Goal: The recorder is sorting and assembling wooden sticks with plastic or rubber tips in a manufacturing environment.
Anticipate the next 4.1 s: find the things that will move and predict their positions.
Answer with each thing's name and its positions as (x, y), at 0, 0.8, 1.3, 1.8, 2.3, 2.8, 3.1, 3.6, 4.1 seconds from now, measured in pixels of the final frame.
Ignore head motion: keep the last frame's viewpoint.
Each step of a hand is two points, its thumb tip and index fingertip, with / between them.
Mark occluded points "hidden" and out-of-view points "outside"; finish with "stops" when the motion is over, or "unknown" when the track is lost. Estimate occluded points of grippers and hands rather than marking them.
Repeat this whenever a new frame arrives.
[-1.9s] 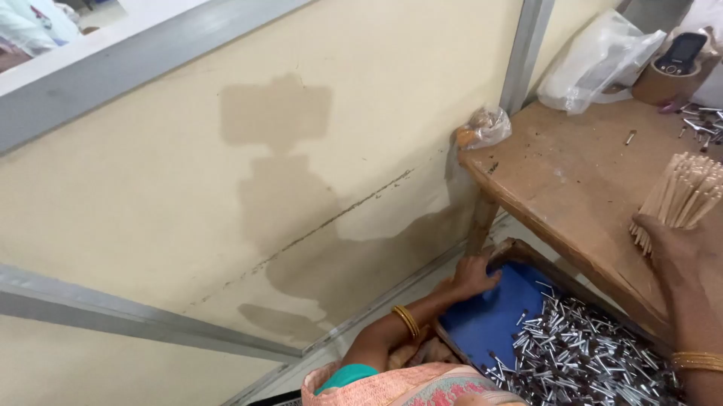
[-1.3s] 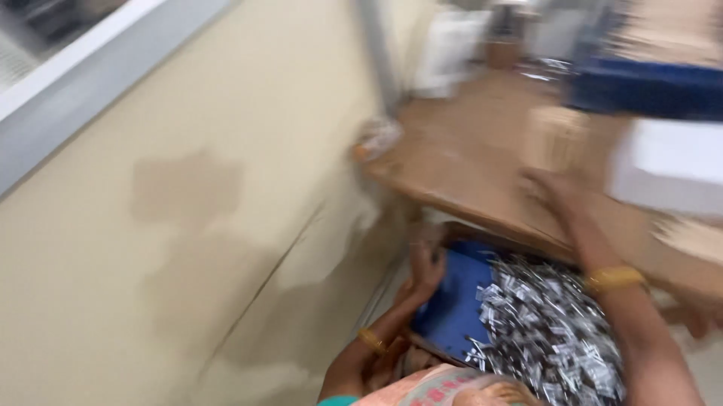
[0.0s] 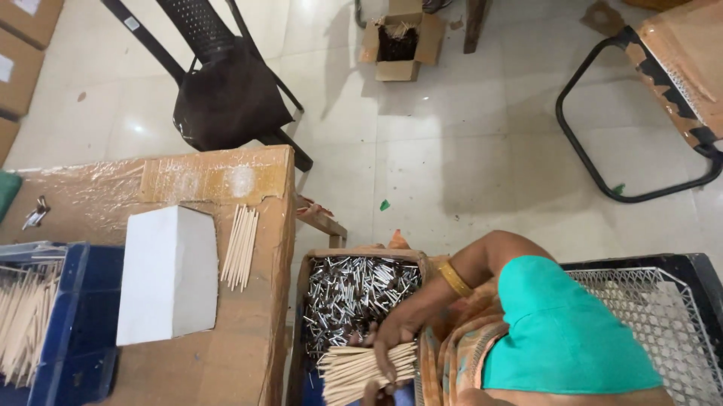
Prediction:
bundle of plain wooden sticks: (367, 370) hidden hidden (365, 377) (346, 396) (350, 369) (349, 375) (356, 378) (350, 381)
right hand: (365, 383)/(356, 391) (172, 33)/(127, 33) (346, 230)/(332, 206) (381, 242)/(382, 237) (388, 367)/(374, 366) (354, 349)/(339, 341) (344, 346)/(342, 346) (349, 364)/(343, 358) (345, 347)/(347, 350)

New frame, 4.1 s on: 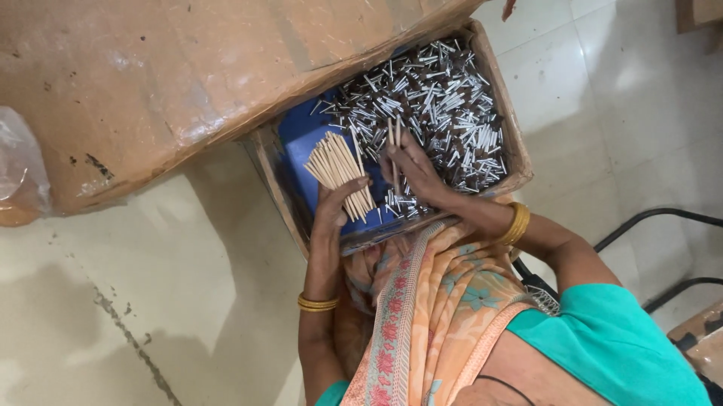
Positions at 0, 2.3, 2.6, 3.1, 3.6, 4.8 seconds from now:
bundle of plain wooden sticks: (341, 176) hidden (307, 174) (344, 171) (352, 172) (350, 174)
bunch of sorted wooden sticks: (395, 152) (499, 116) (496, 106) (428, 126) (391, 142) (379, 149)
right hand: (386, 157)/(381, 159) (477, 127)/(478, 126) (485, 128)/(482, 119) (401, 141)/(397, 133) (370, 155)/(369, 159) (372, 160)/(372, 163)

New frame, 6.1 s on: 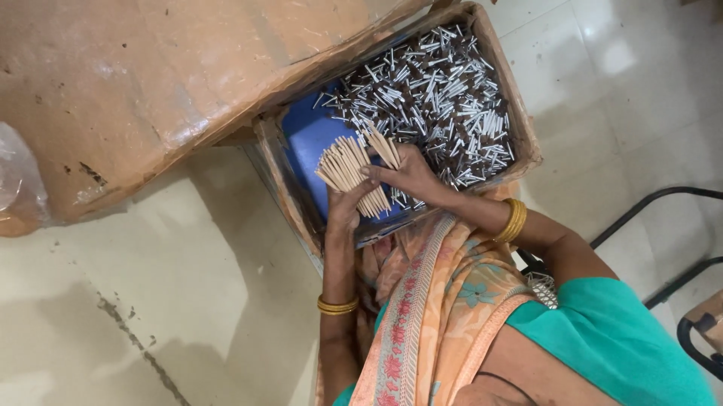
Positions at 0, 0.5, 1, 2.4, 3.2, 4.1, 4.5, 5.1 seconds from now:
bundle of plain wooden sticks: (354, 177) (351, 179) (350, 177) (334, 177) (346, 160) (359, 186) (363, 187) (364, 190)
bunch of sorted wooden sticks: (384, 151) (396, 145) (401, 158) (396, 154) (405, 138) (407, 202) (414, 158) (398, 158)
left hand: (375, 180)/(363, 162) (372, 178)/(363, 165) (370, 177)/(361, 162) (351, 168)/(342, 150) (366, 161)/(356, 144) (380, 189)/(373, 173) (384, 187)/(378, 172) (387, 191)/(380, 173)
right hand: (368, 172)/(368, 161) (385, 144)/(383, 154) (381, 159)/(385, 165) (384, 162)/(390, 163) (395, 155)/(400, 159) (399, 196)/(392, 188) (400, 159)/(398, 163) (386, 177)/(383, 174)

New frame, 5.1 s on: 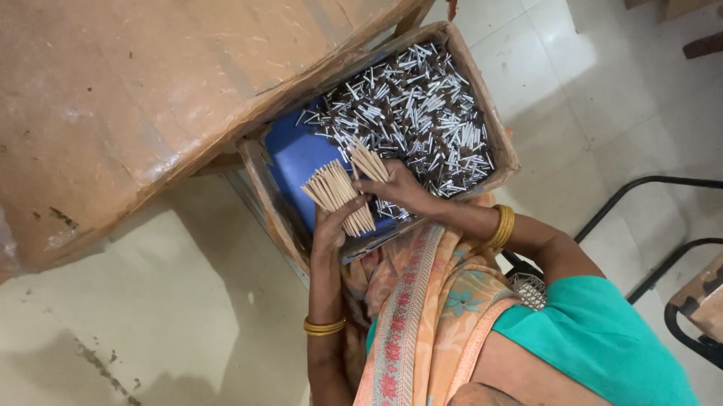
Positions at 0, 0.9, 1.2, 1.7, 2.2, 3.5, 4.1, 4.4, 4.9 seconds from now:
bunch of sorted wooden sticks: (372, 167) (377, 229) (388, 179) (396, 163) (372, 231) (376, 171) (392, 176) (369, 233) (388, 172)
right hand: (361, 186)/(358, 183) (379, 217)/(361, 203) (366, 199)/(369, 183) (380, 168)/(379, 176) (391, 208)/(361, 207) (361, 180)/(365, 173) (382, 190)/(383, 189) (386, 211)/(362, 206) (375, 188)/(379, 188)

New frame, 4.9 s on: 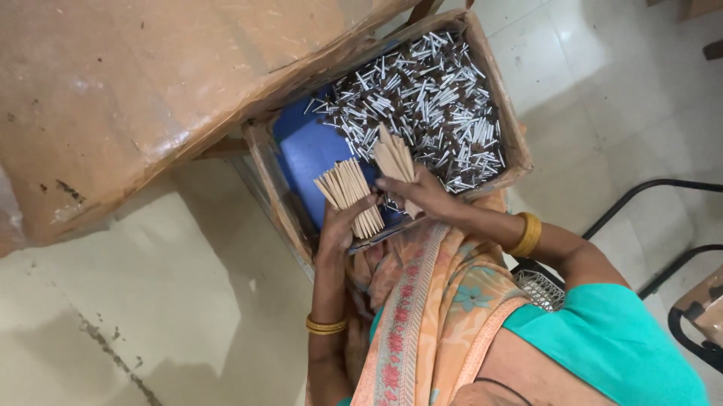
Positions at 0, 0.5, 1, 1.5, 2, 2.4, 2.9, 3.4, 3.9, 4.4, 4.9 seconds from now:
bundle of plain wooden sticks: (350, 200) (351, 201) (340, 189) (359, 196) (343, 180) (331, 171) (334, 168) (337, 162) (331, 170) (341, 188) (335, 189)
bunch of sorted wooden sticks: (396, 167) (398, 159) (380, 217) (410, 168) (408, 172) (209, 15) outside outside (325, 70) (370, 151) (375, 190)
left hand: (373, 197)/(365, 182) (372, 198)/(363, 183) (359, 199)/(357, 184) (374, 193)/(371, 180) (361, 184)/(356, 171) (349, 168)/(344, 154) (350, 160)/(347, 150) (352, 155)/(349, 143) (349, 168)/(342, 155) (364, 185)/(355, 170) (354, 184)/(348, 173)
right hand: (382, 182)/(387, 183) (383, 176)/(384, 179) (383, 209)/(373, 193) (397, 190)/(402, 194) (394, 195)/(399, 199) (204, 78)/(196, 64) (122, 31)/outside outside (323, 110)/(326, 110) (357, 173)/(361, 172) (377, 185)/(364, 178)

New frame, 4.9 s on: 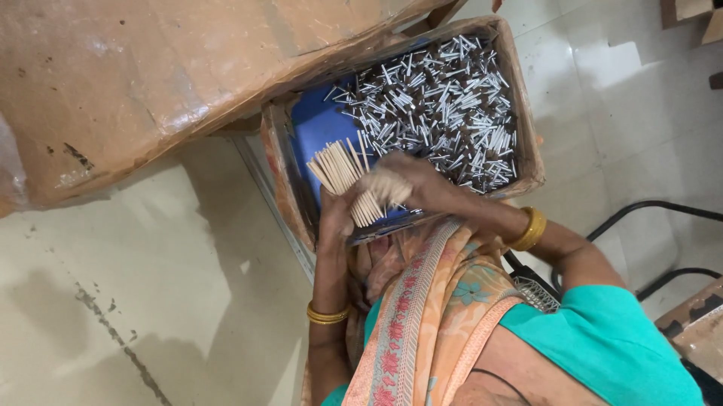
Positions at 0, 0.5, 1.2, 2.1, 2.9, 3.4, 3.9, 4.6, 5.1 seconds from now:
bundle of plain wooden sticks: (347, 183) (341, 184) (345, 188) (345, 183) (345, 177) (344, 188) (353, 196) stops
bunch of sorted wooden sticks: (387, 187) (390, 185) outside (358, 60) (382, 210) (402, 206) (414, 152) (402, 175) (410, 172)
left hand: (367, 180)/(361, 168) (360, 180)/(353, 167) (364, 186)/(360, 176) (366, 183)/(359, 169) (364, 182)/(357, 169) (365, 184)/(360, 169) (369, 189)/(367, 180) (376, 195)/(368, 182) (369, 193)/(365, 182)
right hand: (390, 182)/(378, 174) (379, 176)/(374, 162) outside (345, 102)/(347, 93) (386, 195)/(376, 177) (388, 187)/(385, 176) (400, 177)/(396, 165) (389, 193)/(391, 172) (405, 192)/(403, 176)

